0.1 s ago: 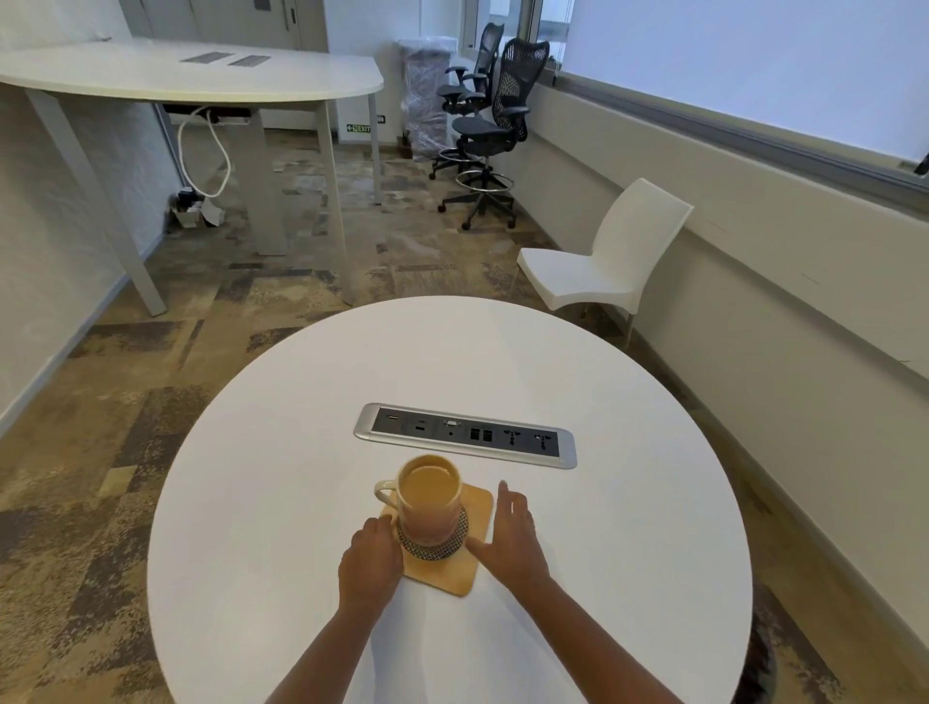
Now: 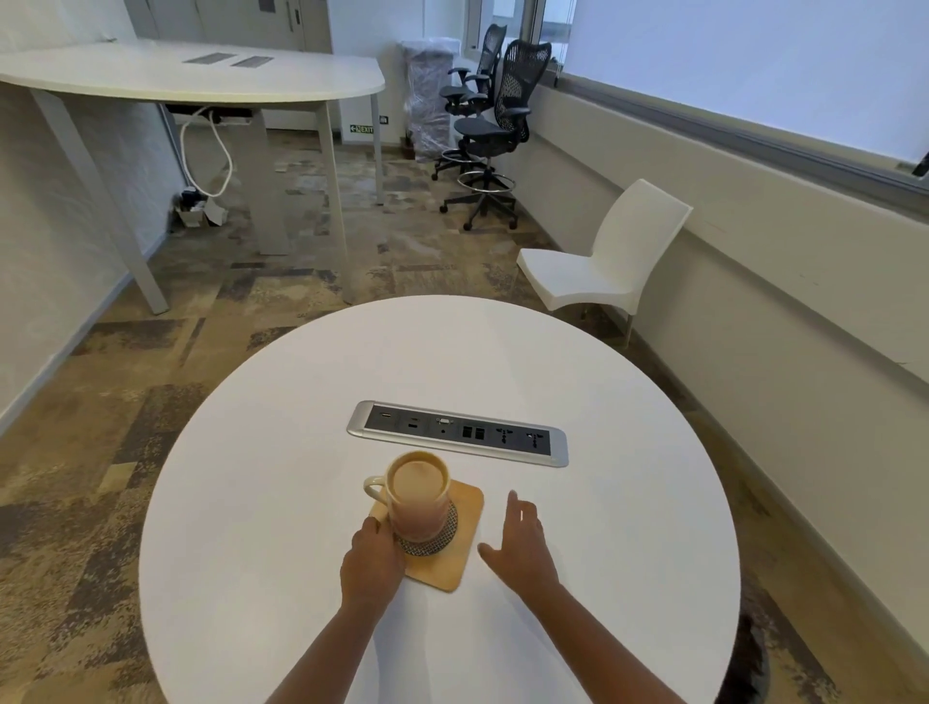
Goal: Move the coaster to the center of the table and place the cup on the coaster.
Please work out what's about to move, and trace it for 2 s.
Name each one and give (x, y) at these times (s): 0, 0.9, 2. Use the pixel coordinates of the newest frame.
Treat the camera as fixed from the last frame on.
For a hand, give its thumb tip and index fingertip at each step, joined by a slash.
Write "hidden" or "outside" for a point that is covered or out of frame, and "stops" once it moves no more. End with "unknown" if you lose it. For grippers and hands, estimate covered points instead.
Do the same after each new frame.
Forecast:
left hand: (388, 536)/(388, 528) (507, 557)/(481, 518) (514, 532)/(499, 496)
right hand: (476, 541)/(512, 488) (565, 561)/(569, 522) (558, 535)/(563, 503)

